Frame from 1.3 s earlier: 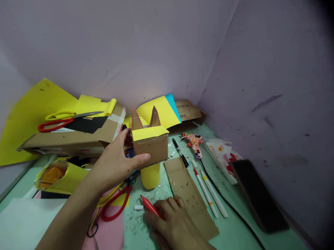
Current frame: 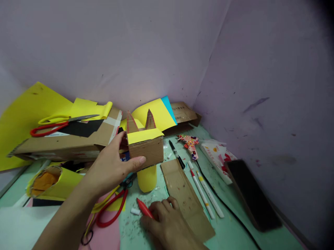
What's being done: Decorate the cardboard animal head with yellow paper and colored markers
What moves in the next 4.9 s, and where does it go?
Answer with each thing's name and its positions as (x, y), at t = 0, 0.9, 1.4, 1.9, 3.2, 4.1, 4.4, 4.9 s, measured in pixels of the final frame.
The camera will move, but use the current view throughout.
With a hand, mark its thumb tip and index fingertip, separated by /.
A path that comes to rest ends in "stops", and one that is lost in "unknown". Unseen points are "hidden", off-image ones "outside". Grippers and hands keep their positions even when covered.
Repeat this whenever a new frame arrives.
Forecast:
white marker with yellow tip: (210, 195) (201, 182) (202, 181) (237, 181) (185, 121) (180, 123) stops
left hand: (147, 154)/(135, 132) (147, 149)/(136, 133) (145, 152)/(132, 130) (144, 152)/(131, 131) (140, 155)/(129, 132) stops
right hand: (146, 223)/(142, 217) (210, 188)/(208, 190) (206, 186)/(203, 189) (221, 160)/(207, 156) (166, 121)/(162, 122) (163, 123)/(158, 124) (162, 124)/(158, 127) (162, 124)/(158, 124)

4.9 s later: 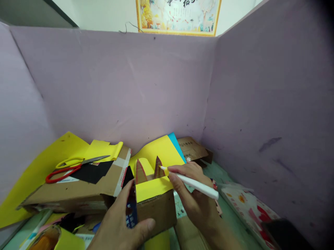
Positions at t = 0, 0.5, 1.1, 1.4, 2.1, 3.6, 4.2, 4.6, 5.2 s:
right hand: (172, 175)/(168, 175) (171, 175)/(167, 173) (171, 175)/(167, 169) (172, 175)/(168, 172) (172, 176)/(168, 177) (175, 175)/(170, 175) (175, 176)/(170, 178) (174, 176)/(169, 175) (172, 179)/(169, 183)

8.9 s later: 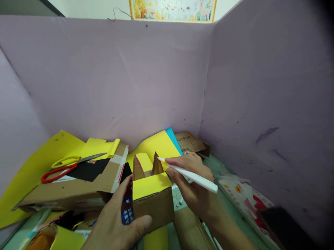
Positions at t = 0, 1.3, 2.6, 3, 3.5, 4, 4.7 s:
white marker with yellow tip: (189, 174) (190, 174) (194, 174) (191, 174) (190, 177) (190, 175) (192, 182)
left hand: (148, 206)/(136, 174) (148, 207)/(135, 175) (147, 207)/(135, 175) (149, 205)/(136, 175) (148, 208)/(136, 174) (148, 208)/(136, 174) (153, 212)/(141, 172)
right hand: (171, 168)/(166, 166) (171, 171)/(168, 173) stops

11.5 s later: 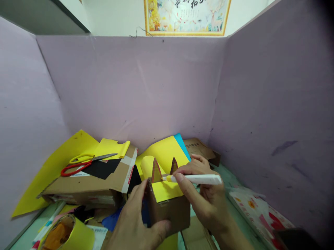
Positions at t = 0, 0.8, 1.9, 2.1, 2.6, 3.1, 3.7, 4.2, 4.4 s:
white marker with yellow tip: (192, 179) (210, 170) (186, 181) (185, 186) (188, 181) (189, 182) (190, 180) (187, 183) (187, 184)
right hand: (178, 175)/(175, 182) (192, 165)/(187, 163) (172, 180)/(166, 176) (170, 186)/(165, 185) (174, 180)/(168, 178) (174, 180)/(169, 182) (175, 178)/(170, 180) (172, 181)/(166, 181) (172, 183)/(167, 185)

